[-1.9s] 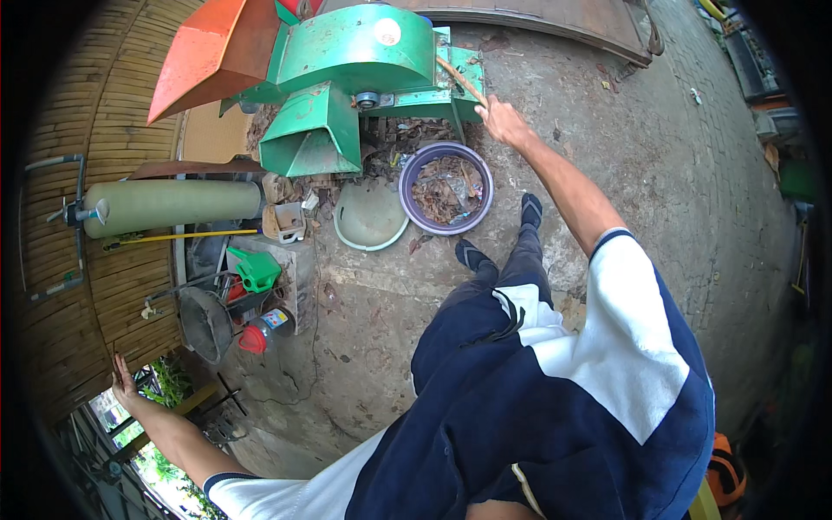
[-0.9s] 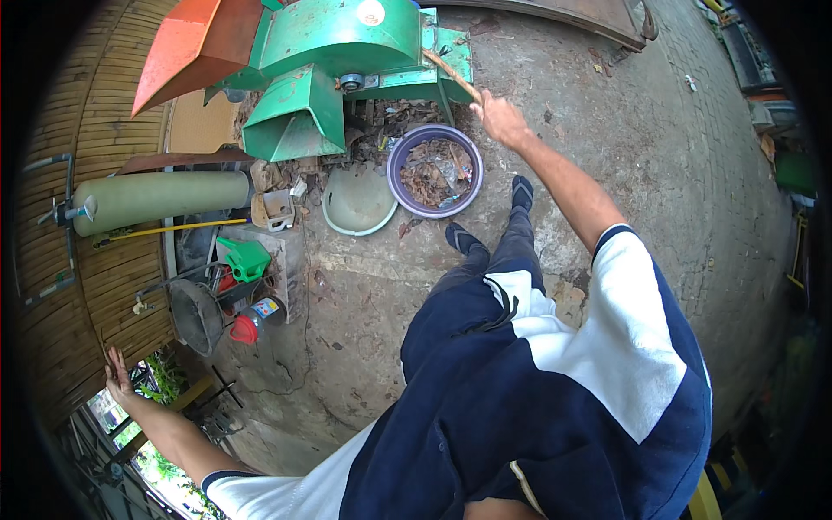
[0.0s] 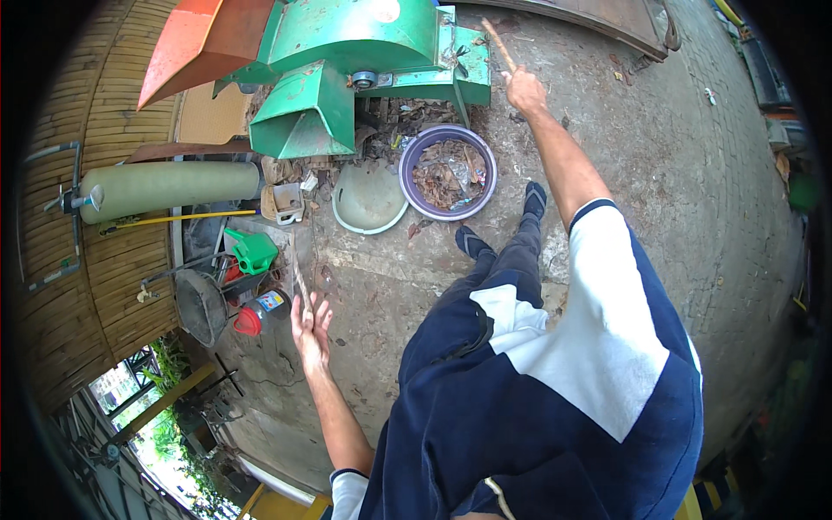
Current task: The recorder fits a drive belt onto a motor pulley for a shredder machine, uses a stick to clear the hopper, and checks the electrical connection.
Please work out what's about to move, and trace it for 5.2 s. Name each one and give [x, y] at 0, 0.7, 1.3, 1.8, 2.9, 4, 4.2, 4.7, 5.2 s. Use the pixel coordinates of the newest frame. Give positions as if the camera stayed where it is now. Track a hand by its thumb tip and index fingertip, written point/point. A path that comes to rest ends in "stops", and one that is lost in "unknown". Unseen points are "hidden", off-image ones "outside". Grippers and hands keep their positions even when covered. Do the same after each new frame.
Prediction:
thick straight wooden stick: [501, 49] [511, 116] [502, 74] [489, 214] [596, 210] [456, 217] [495, 259] [510, 292] [489, 348]
thin crooked branch: [300, 281] [279, 280] [279, 323] [304, 276] [420, 372] [286, 147] [295, 128] [298, 189] [336, 142]
left hand: [307, 314]/[297, 298] [289, 312]/[279, 299] [293, 351]/[282, 340] [313, 305]/[305, 292] [407, 375]/[416, 377] [283, 169]/[286, 175] [296, 140]/[296, 145] [288, 220]/[288, 222] [337, 167]/[335, 170]
right hand: [502, 72]/[519, 74] [526, 154]/[540, 153] [507, 98]/[519, 99] [509, 233]/[523, 229] [587, 228]/[595, 232] [466, 258]/[483, 257] [490, 289]/[507, 291] [501, 322]/[512, 327] [464, 364]/[473, 370]

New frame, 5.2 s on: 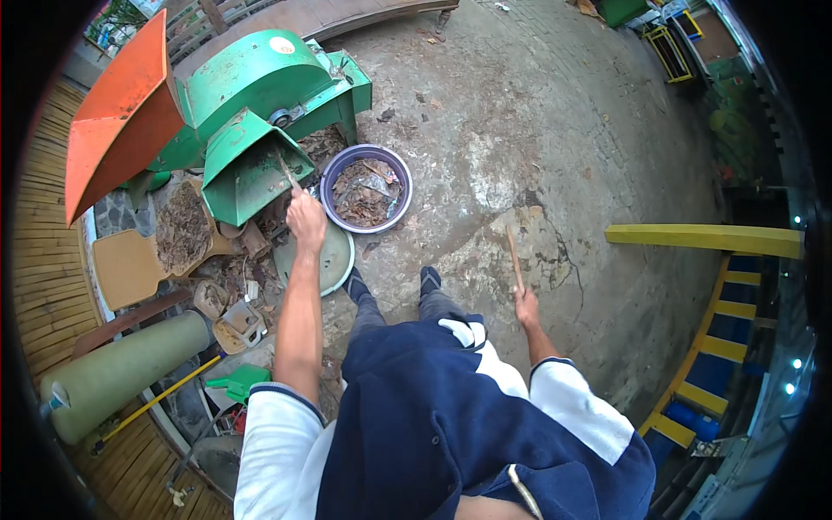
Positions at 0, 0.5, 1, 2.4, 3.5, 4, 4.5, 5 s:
thick straight wooden stick: [515, 261] [441, 231] [444, 260] [515, 260] [259, 195] [282, 174] hidden hidden
thin crooked branch: [289, 173] [237, 199] [297, 222] [275, 239] hidden hidden hidden hidden
left hand: [302, 192]/[299, 201] [244, 217]/[247, 225] [297, 265]/[297, 270] [276, 270]/[287, 270] [287, 395]/[295, 398] [277, 358]/[284, 357] [269, 307]/[270, 308] [259, 295]/[251, 293]
right hand: [511, 288]/[519, 290] [451, 265]/[462, 267] [454, 285]/[467, 285] [519, 279]/[526, 280] [297, 227]/[300, 203] [298, 184]/[293, 169] [369, 167]/[368, 159] [418, 145]/[406, 133]

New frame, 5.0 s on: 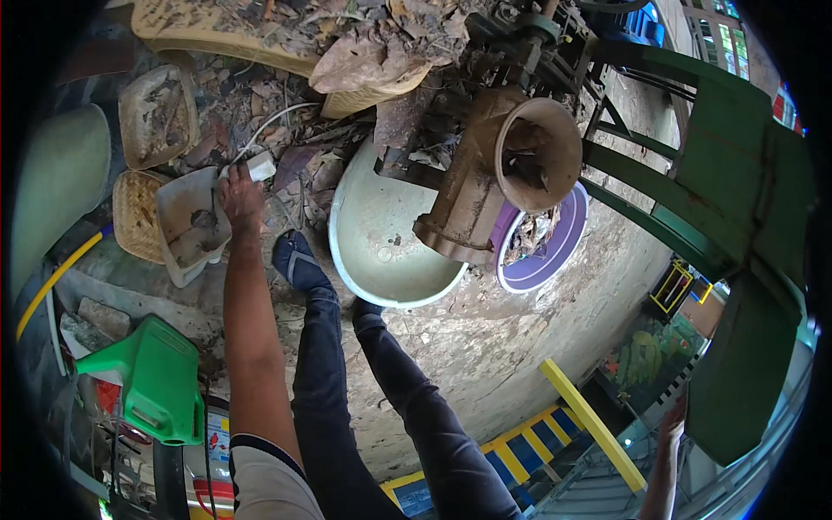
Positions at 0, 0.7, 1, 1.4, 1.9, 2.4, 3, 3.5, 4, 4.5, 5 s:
thick straight wooden stick: hidden hidden [690, 346] [710, 361] [695, 375] stops
white extension socket with cord: [257, 168] [236, 276] [285, 415] outside outside outside outside outside outside outside outside
left hand: [255, 185]/[242, 167] [254, 273]/[229, 275] [287, 406]/[260, 406] outside outside outside outside outside outside outside [535, 519]/[525, 514]
right hand: [677, 403]/[684, 389] [658, 382]/[659, 372] [684, 371]/[687, 367] [678, 403]/[703, 383] outside outside outside outside outside [619, 458]/[614, 446] [582, 474]/[559, 477]

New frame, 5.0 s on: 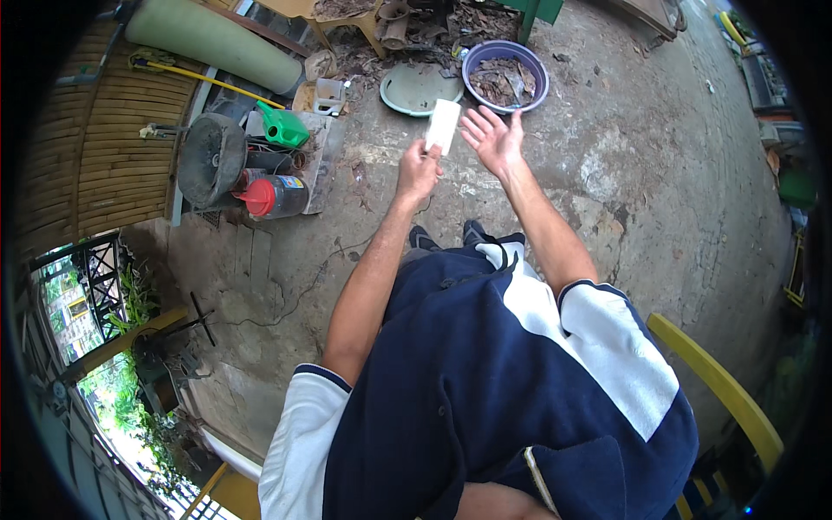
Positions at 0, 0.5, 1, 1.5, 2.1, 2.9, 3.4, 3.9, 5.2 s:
white extension socket with cord: [442, 126] [451, 144] [528, 147] [683, 131] [383, 97] [249, 258] [211, 264] [165, 313] [136, 364]
left hand: [444, 144]/[438, 149] [461, 157]/[458, 170] [477, 193]/[469, 161] [260, 339]/[256, 338] [310, 370]/[309, 365] [348, 441]/[353, 433] [263, 444]/[263, 437] [195, 514]/[198, 519] [127, 429]/[126, 429]
right hand: [521, 111]/[479, 109] [511, 113]/[492, 121] [518, 133]/[498, 142] [672, 106]/[668, 117] [334, 149]/[344, 150] [230, 338]/[233, 335] [193, 318]/[196, 316] [178, 315]/[180, 313] [142, 370]/[142, 369]

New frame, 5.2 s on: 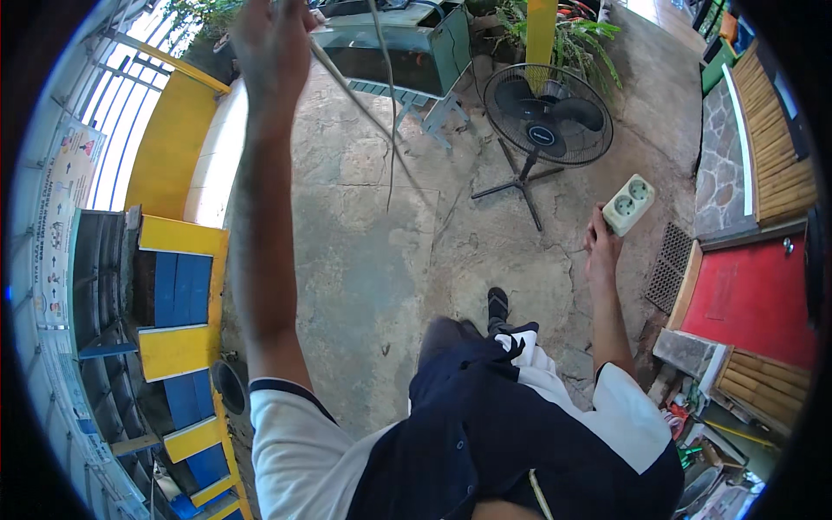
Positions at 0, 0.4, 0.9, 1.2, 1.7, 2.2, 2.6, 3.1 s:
white extension socket with cord: [628, 204] [626, 182] [619, 157] [629, 145] [562, 137] [492, 147] [474, 53] [488, 70]
left hand: outside outside [416, 68]/[417, 82] [489, 16]/[495, 15] outside outside outside outside
right hand: [598, 211]/[598, 211] [601, 182]/[603, 182] [545, 109]/[549, 110] [550, 79]/[554, 81] [536, 123]/[536, 125] [512, 161]/[511, 164] [498, 182]/[504, 194] [468, 120]/[477, 124]

